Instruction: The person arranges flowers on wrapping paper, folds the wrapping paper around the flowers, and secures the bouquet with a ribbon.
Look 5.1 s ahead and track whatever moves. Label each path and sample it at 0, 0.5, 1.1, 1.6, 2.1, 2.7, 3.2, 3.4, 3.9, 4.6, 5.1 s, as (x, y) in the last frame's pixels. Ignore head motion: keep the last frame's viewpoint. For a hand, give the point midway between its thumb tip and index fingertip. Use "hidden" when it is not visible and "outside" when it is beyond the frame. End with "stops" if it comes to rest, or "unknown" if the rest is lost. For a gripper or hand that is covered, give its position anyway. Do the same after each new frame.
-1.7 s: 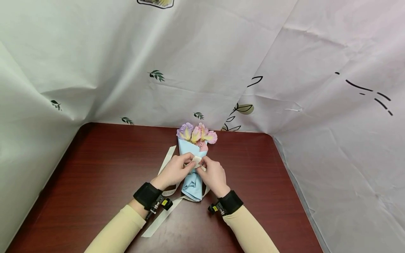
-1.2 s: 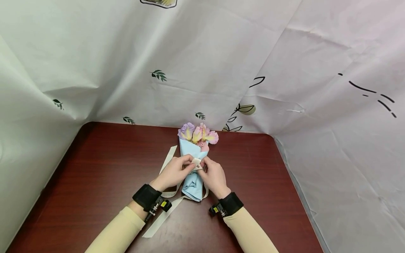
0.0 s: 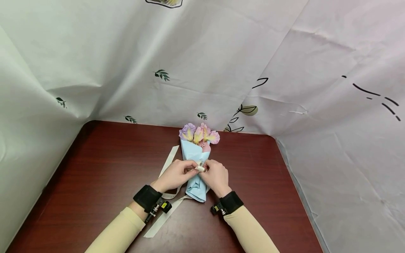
left hand: (200, 173) (200, 173) (200, 173) (199, 173) (200, 173) (195, 163) (201, 166) (199, 166) (189, 165) (189, 158) (180, 153)
right hand: (203, 172) (203, 173) (205, 171) (198, 173) (200, 171) (201, 172) (201, 171) (202, 171) (214, 164) stops

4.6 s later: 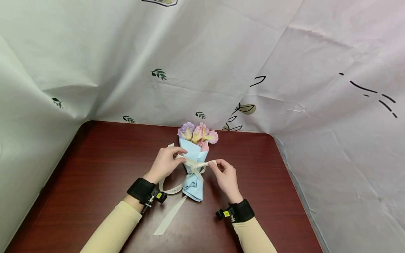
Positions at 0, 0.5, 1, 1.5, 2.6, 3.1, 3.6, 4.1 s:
left hand: (187, 157) (179, 152) (171, 156) (169, 155) (165, 160) (163, 160) (160, 162) (159, 163)
right hand: (211, 164) (213, 165) (212, 165) (215, 166) (224, 167) (228, 170) (234, 167) (237, 168)

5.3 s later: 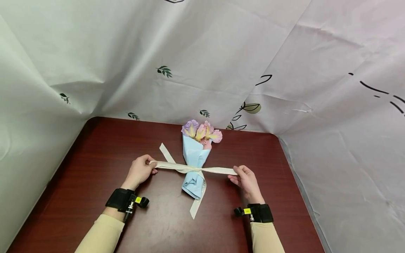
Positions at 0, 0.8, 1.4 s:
left hand: (155, 165) (148, 166) (145, 166)

